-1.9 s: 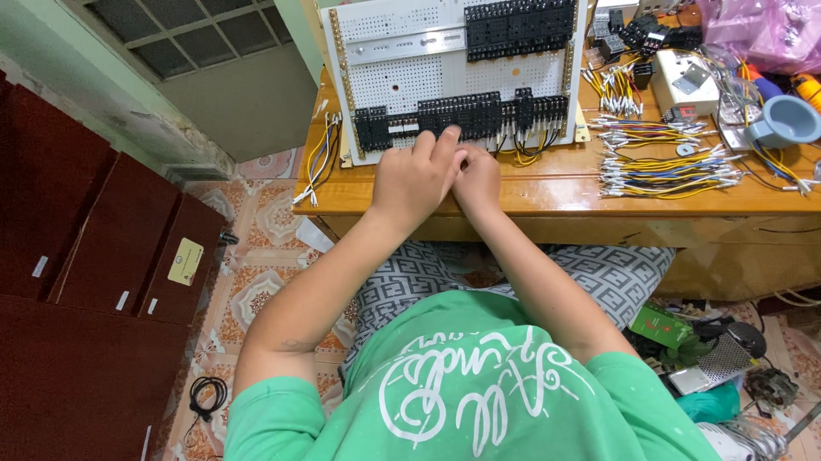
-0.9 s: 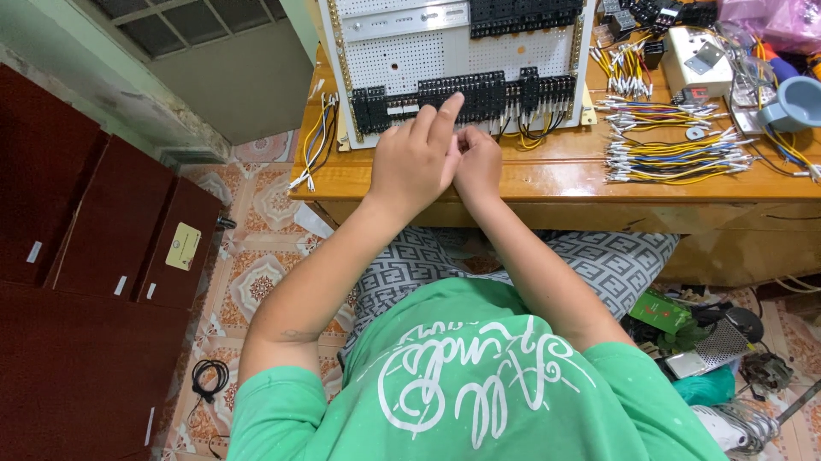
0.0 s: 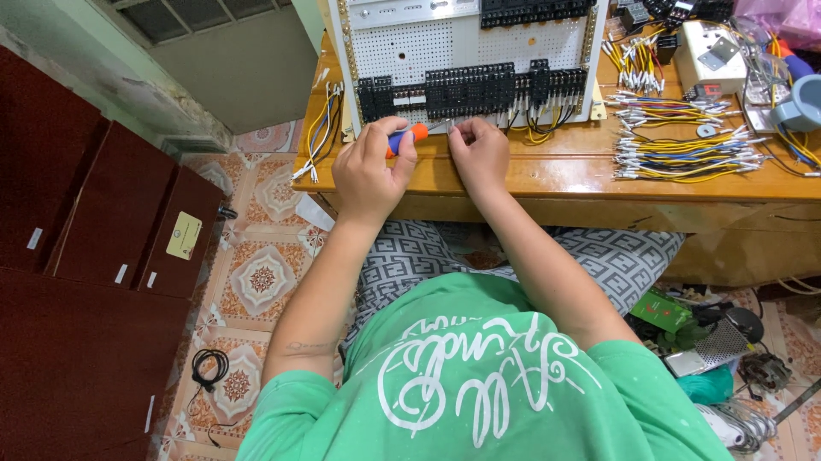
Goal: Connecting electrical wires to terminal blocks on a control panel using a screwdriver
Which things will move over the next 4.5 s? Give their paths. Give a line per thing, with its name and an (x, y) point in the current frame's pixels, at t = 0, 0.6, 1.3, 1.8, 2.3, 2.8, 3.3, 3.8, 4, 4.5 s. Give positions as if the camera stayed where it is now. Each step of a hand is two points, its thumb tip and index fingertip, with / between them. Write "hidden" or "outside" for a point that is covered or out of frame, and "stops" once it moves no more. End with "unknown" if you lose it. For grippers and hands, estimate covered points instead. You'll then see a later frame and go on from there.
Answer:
orange and blue screwdriver: (413, 134) (418, 135) (417, 133) (428, 128) (441, 125) (453, 132) (449, 133) (440, 136) (443, 127) hidden
left hand: (411, 139)/(405, 126) (418, 138)/(411, 126) (415, 136)/(408, 127) (438, 128)/(425, 123) (445, 134)/(447, 103) (453, 141)/(460, 111) (445, 154)/(450, 125) (452, 153)/(460, 127) (452, 146)/(457, 126) (443, 148)/(460, 125)

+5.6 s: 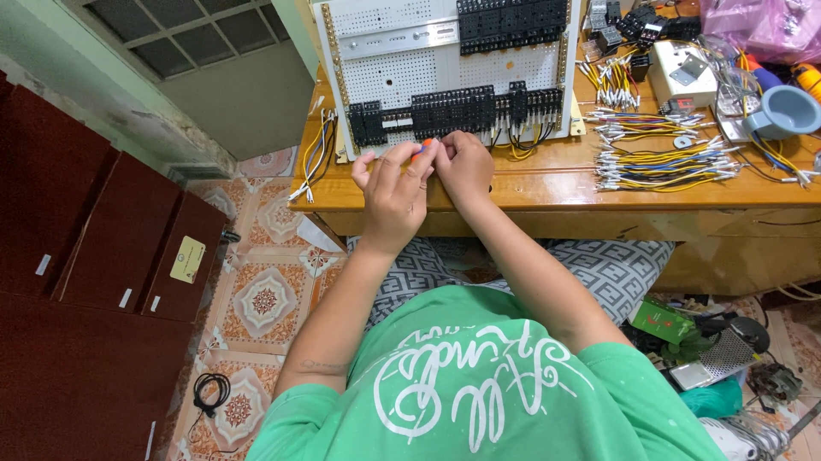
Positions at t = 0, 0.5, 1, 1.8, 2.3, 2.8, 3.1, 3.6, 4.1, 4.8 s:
orange and blue screwdriver: (426, 147) (430, 154) (418, 156) (355, 138) (367, 142) (372, 145) (374, 144) (407, 154) (453, 133) (467, 133)
black wire with white ends: hidden hidden hidden hidden hidden (717, 44) (568, 91) (540, 184) stops
left hand: (428, 167)/(435, 147) (431, 173)/(426, 147) (405, 175)/(392, 152) (364, 163)/(351, 138) (372, 171)/(363, 142) (374, 173)/(367, 146) (377, 174)/(370, 145) (397, 183)/(397, 162) (443, 152)/(447, 125) (458, 145)/(475, 119)
right hand: (436, 144)/(442, 149) (442, 149)/(445, 149) (448, 166)/(447, 164) (618, 146)/(621, 150) (590, 139)/(603, 143) (734, 47)/(746, 45) (572, 88)/(575, 86) (485, 143)/(489, 138) stops

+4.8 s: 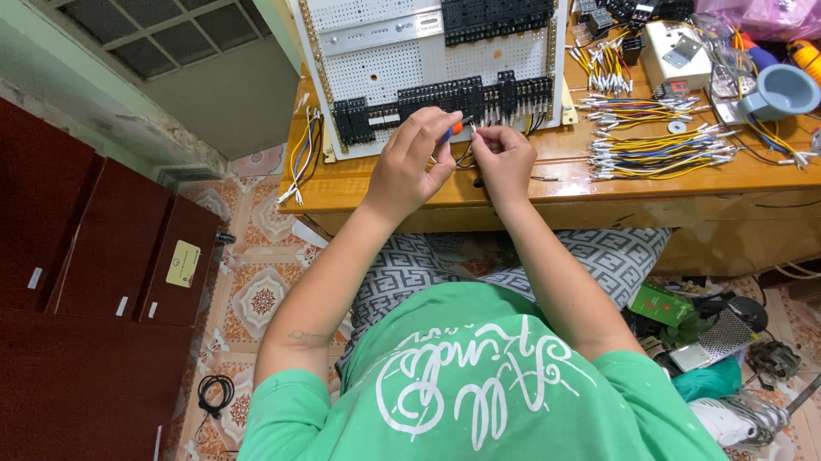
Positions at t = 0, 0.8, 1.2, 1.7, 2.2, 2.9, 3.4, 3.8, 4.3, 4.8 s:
orange and blue screwdriver: (453, 129) hidden hidden hidden (472, 124) hidden hidden hidden (475, 117) hidden
left hand: (445, 142)/(461, 115) (491, 141)/(501, 128) (490, 135)/(487, 101) (488, 147)/(495, 86) (490, 137)/(497, 87) (502, 133)/(495, 79) (497, 117)/(468, 66) (501, 118)/(474, 88) (491, 110)/(477, 59) (482, 121)/(480, 71)
right hand: (473, 137)/(476, 131) (481, 131)/(478, 141) (479, 132)/(478, 142) (474, 134)/(475, 142) (488, 133)/(477, 141) (483, 129)/(487, 153) (484, 121)/(497, 155) (480, 127)/(492, 153) (478, 123)/(479, 146) (476, 120)/(472, 132)

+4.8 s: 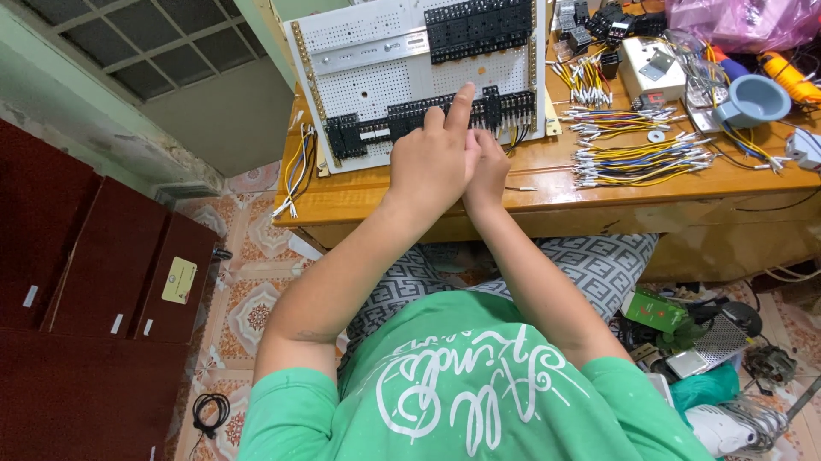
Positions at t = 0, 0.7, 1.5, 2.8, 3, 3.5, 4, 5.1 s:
orange and blue screwdriver: hidden hidden hidden (488, 155) (464, 135) (482, 152) (385, 184) (352, 183)
black wire with white ends: (511, 187) (507, 188) (508, 187) (508, 191) (510, 191) (490, 171) (471, 151) (451, 154)
left hand: (471, 134)/(467, 87) (478, 138)/(493, 77) (491, 127)/(514, 99) (498, 167)/(488, 146) (474, 141)/(480, 136) (513, 175)/(517, 184) (367, 185)/(369, 178) (320, 175)/(313, 168)
right hand: (465, 133)/(462, 145) (472, 136)/(474, 155) (472, 130)/(473, 145) (454, 136)/(462, 133) (452, 137)/(461, 131) (458, 157)/(469, 145) (471, 163)/(471, 160) (420, 176)/(422, 156)

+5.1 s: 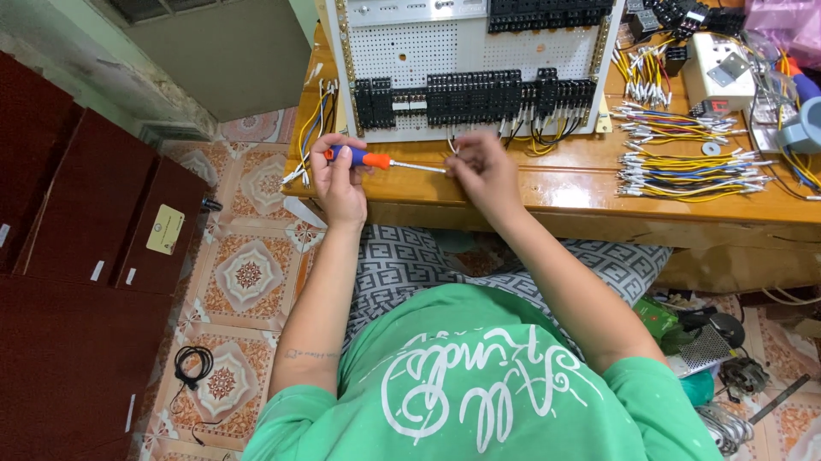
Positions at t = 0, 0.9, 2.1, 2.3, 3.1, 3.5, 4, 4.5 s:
orange and blue screwdriver: (377, 160) (434, 140) hidden hidden hidden (429, 157) stops
black wire with white ends: (491, 141) (462, 137) hidden hidden hidden hidden hidden hidden
left hand: (342, 147)/(335, 138) (436, 159)/(445, 150) (473, 147)/(464, 112) (465, 150)/(469, 117) (482, 147)/(477, 125) (403, 153)/(412, 155) (400, 159)/(409, 159) (402, 161)/(408, 160)
right hand: (452, 161)/(458, 140) (460, 142)/(463, 141) (462, 140)/(461, 146) (458, 143)/(463, 148) (467, 139)/(469, 154) (457, 141)/(461, 145) stops

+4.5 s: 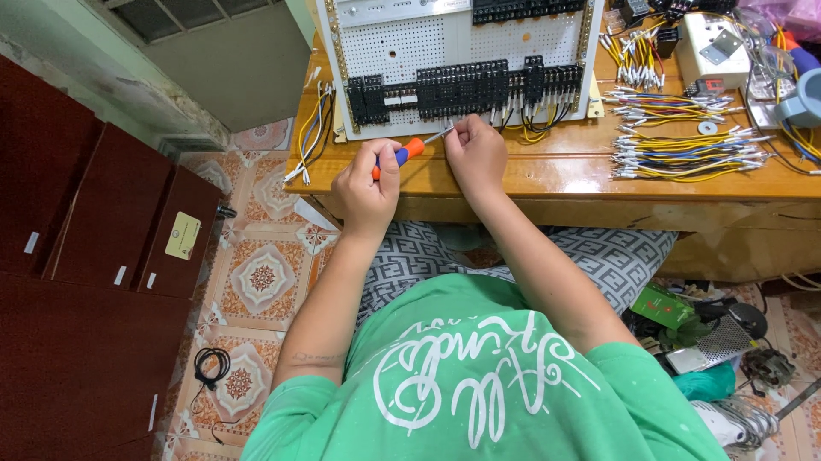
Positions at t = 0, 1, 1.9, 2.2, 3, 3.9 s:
orange and blue screwdriver: (412, 149) (437, 146) (445, 123) (447, 126) stops
left hand: (387, 149)/(395, 148) (454, 143)/(443, 122) (443, 134)/(453, 103) (448, 140)/(459, 112) (459, 155)/(471, 133) (457, 136)/(458, 95)

